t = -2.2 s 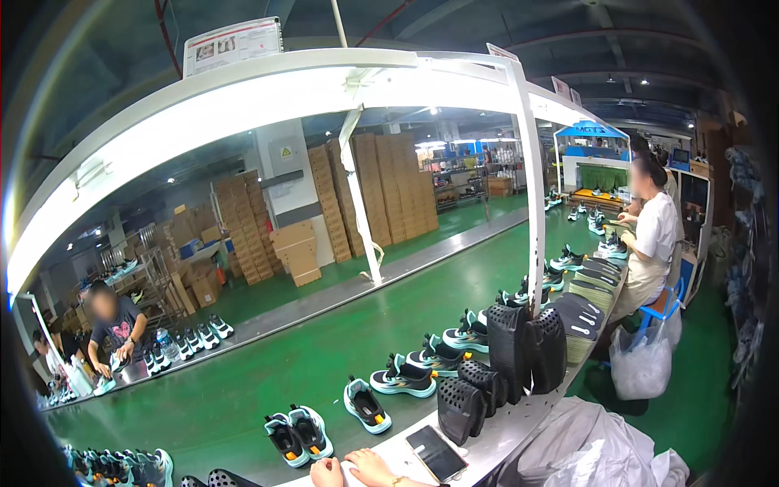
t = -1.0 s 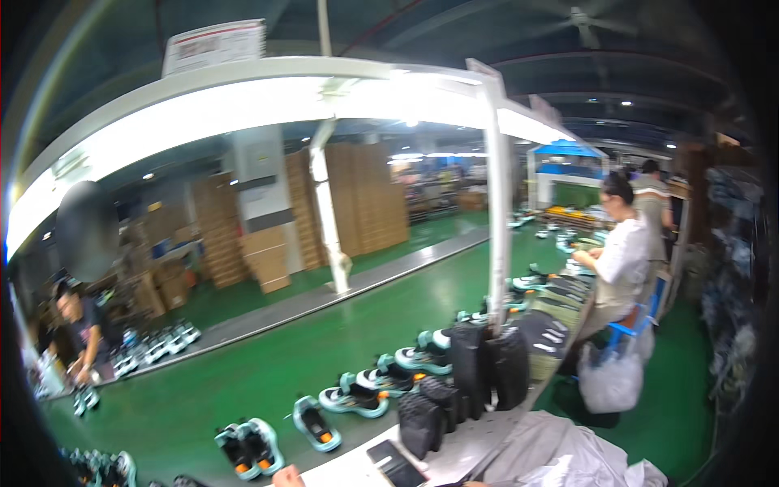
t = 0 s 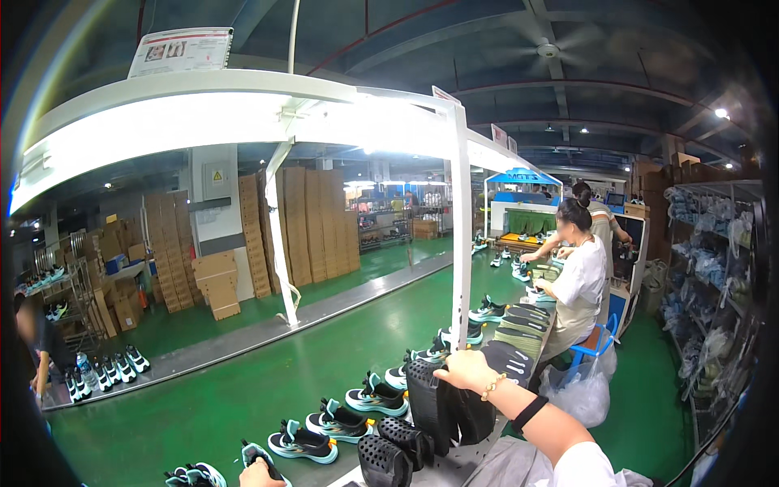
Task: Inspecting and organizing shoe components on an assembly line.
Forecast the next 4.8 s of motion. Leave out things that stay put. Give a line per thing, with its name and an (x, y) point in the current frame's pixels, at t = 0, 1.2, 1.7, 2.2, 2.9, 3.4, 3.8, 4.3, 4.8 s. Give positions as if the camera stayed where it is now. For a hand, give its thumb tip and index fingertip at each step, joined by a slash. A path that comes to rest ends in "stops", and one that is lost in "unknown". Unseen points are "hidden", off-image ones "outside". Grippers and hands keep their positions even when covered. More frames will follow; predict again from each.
black and mint sneaker: (262, 465) (271, 475) (264, 479) (251, 477) (222, 480) stops
black and mint sneaker: (302, 443) (302, 443) (302, 443) (302, 443) (302, 443) (278, 468) (284, 472) (270, 468) (269, 473)
black perforated shoe insert: (428, 375) (298, 429) (275, 480) hidden hidden hidden hidden hidden hidden
black perforated shoe insert: hidden hidden hidden hidden (469, 381) (472, 384) (470, 362) (285, 454) (273, 477)
left hand: (284, 484)/(262, 468) outside outside/(275, 486) outside (298, 478)/(279, 458) (303, 486)/(284, 481) outside/(292, 485) outside/(286, 476) outside/(288, 486)
right hand: (436, 371)/(455, 365) (312, 436)/(330, 422) (265, 474)/(280, 469) (257, 485)/(262, 484) (442, 395)/(450, 379) (441, 392)/(462, 376) (451, 381)/(472, 365) (291, 460)/(293, 440) (269, 479)/(287, 468)

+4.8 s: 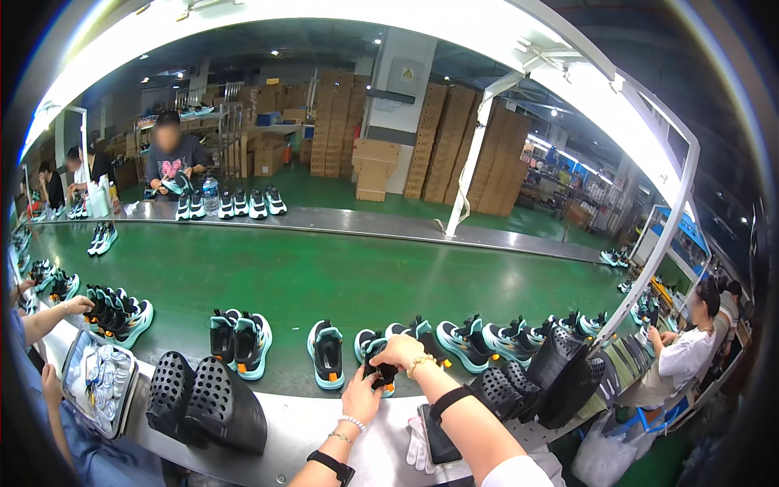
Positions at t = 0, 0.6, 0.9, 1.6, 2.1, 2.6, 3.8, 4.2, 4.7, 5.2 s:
black and mint sneaker: (371, 357) (368, 351) (356, 355) (318, 338) stops
black and mint sneaker: (420, 340) (420, 340) (420, 340) (420, 340) (401, 350) (400, 341) (372, 355) (369, 359) (358, 362) (350, 359)
black perforated shoe insert: hidden hidden hidden (555, 343) (572, 330) (515, 334) (378, 354) hidden hidden hidden
left hand: (382, 389)/(379, 377) (366, 388)/(363, 373) (355, 381)/(347, 366) (371, 369)/(369, 341) (401, 385)/(382, 367) (394, 382)/(383, 366) (378, 393)/(375, 379) (375, 391)/(371, 378) (367, 364)/(355, 334) (355, 364)/(339, 339)
right hand: (372, 363)/(392, 360) (362, 356)/(364, 358) (358, 367)/(363, 342) (561, 347)/(572, 335) (568, 335)/(582, 339) (526, 350)/(540, 344) (368, 362)/(381, 364) (368, 359)/(372, 360) (554, 369)/(561, 362) (563, 368)/(583, 364)

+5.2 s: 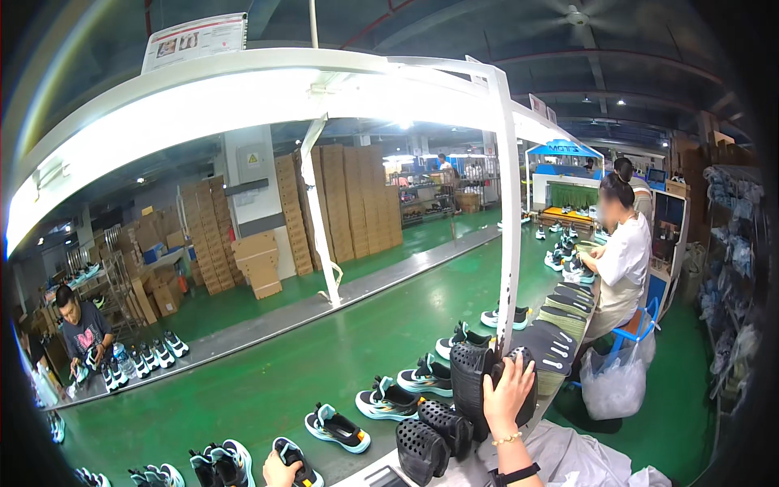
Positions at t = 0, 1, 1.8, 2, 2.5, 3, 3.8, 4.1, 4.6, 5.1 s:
black and mint sneaker: (296, 463) (288, 467) (288, 467) (288, 467) (288, 467) (288, 467) (220, 476) (185, 479) stops
black and mint sneaker: (337, 429) (320, 432) (298, 456) (290, 460) (275, 472) (285, 465) (233, 473) (226, 469) stops
black and mint sneaker: (389, 402) (389, 402) (389, 402) (389, 402) (389, 402) (389, 402) (389, 402) (389, 402) (371, 422) (372, 417)
black and mint sneaker: (428, 377) (428, 377) (428, 377) (428, 377) (428, 377) (428, 377) (428, 377) (428, 377) (410, 396) (407, 394)
black perforated shoe insert: (517, 368) (527, 353) (320, 449) (322, 446) (300, 455) hidden hidden hidden hidden hidden
left hand: (300, 466)/(275, 451) (366, 442)/(349, 440) (346, 462)/(337, 463) (342, 469)/(334, 466) (325, 476)/(314, 468) (327, 476)/(319, 468) (282, 469)/(278, 463) (296, 478)/(311, 485) (296, 482)/outside (299, 482)/outside
right hand: (488, 377)/(507, 361) (513, 363)/(528, 346) (332, 449)/(332, 430) (325, 444)/(328, 424) (302, 454)/(318, 439) (308, 455)/(312, 449) (292, 470)/(286, 459) (361, 399)/(362, 398) (375, 421)/(383, 417) (378, 411)/(393, 399)

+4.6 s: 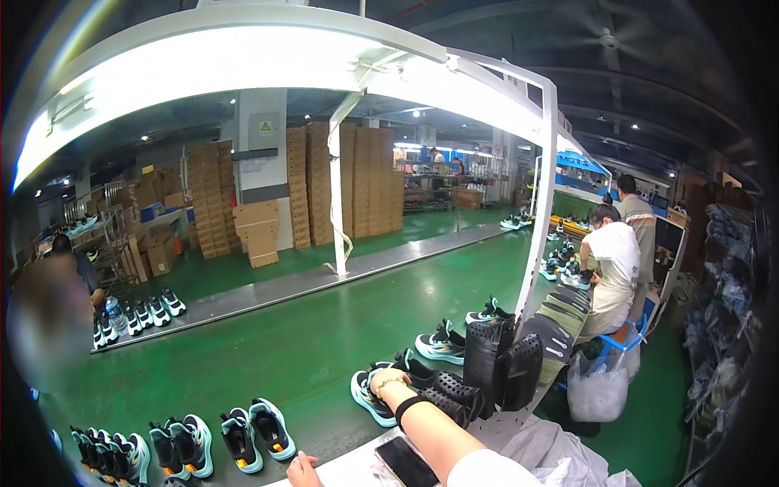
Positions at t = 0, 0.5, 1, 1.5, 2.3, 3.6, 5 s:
black and mint sneaker: (372, 396) (373, 391) (326, 409) (332, 405) (332, 405) (298, 423) (291, 424)
black and mint sneaker: (414, 371) (410, 370) (362, 403) (357, 408) stops
black perforated shoe insert: hidden hidden (479, 341) (472, 340) (464, 319) hidden hidden
left hand: (298, 452)/(314, 462) (304, 451)/(316, 462) (320, 448)/(311, 436) (346, 437)/(331, 423) (336, 440)/(329, 439) (321, 459)/(306, 442) (329, 431)/(314, 417)
right hand: (380, 393)/(387, 390) (382, 383)/(396, 374) (335, 411)/(339, 409) (490, 327)/(501, 322) (479, 324)/(496, 317) (317, 464)/(324, 463) (505, 355)/(522, 345)

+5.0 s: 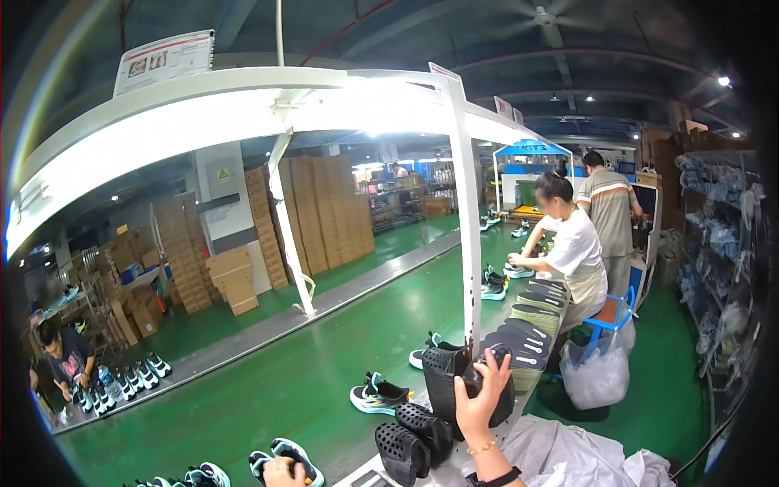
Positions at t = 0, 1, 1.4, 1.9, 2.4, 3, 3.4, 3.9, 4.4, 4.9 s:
black and mint sneaker: (265, 469) (251, 486) (251, 486) (251, 486) (251, 486) (240, 486) (230, 479) (222, 483) stops
black and mint sneaker: (297, 461) (297, 461) (278, 472) (277, 471) (269, 473) (267, 474) (254, 472) (245, 474) stops
black and mint sneaker: (381, 396) (381, 396) (381, 396) (381, 396) (381, 396) (381, 396) (381, 396) (381, 396) (352, 410) (391, 390)
black and mint sneaker: (432, 353) (432, 353) (432, 353) (432, 353) (432, 353) (432, 353) (432, 353) (432, 353) (432, 353) (401, 374)
black perforated shoe insert: (491, 368) (356, 482) (320, 464) (288, 464) hidden hidden hidden hidden hidden hidden
left hand: (306, 471)/(290, 459) outside/(335, 486) (315, 481)/(299, 477) (312, 485)/outside outside/(289, 486) outside outside/(237, 483) (337, 424)/(337, 412) (376, 413)/(359, 385) (412, 394)/(412, 377)
right hand: (459, 380)/(475, 367) outside/(365, 480) (315, 473)/(331, 456) (277, 471)/(286, 457) (280, 470)/(285, 473) outside outside (447, 472)/(441, 478) (446, 485)/(442, 486) outside

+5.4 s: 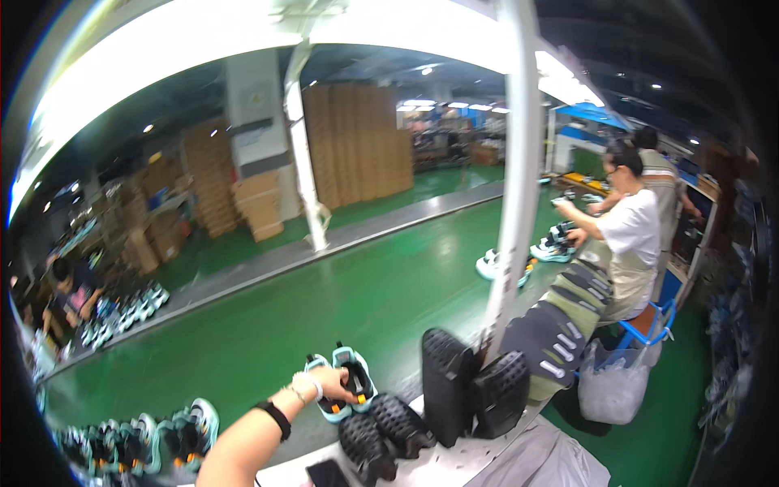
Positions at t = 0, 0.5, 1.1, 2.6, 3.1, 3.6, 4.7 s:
black and mint sneaker: (326, 387) (245, 427) (253, 421) (248, 426) (240, 425) (240, 429) (217, 422)
black and mint sneaker: (354, 376) (229, 446) stops
black perforated shoe insert: (446, 352) (446, 352) (446, 354) (250, 420) hidden hidden hidden
left hand: (358, 403)/(343, 384) (276, 448)/(258, 421) (276, 442)/(278, 440) (267, 457)/(257, 441) (257, 460)/(249, 446) (230, 433)/(210, 417) (223, 438)/(207, 414)
right hand: outside (422, 481)/(421, 483) (454, 320)/(479, 321) (240, 422)/(254, 414) (244, 420)/(249, 423) (309, 446)/(309, 433) (473, 422)/(505, 413)

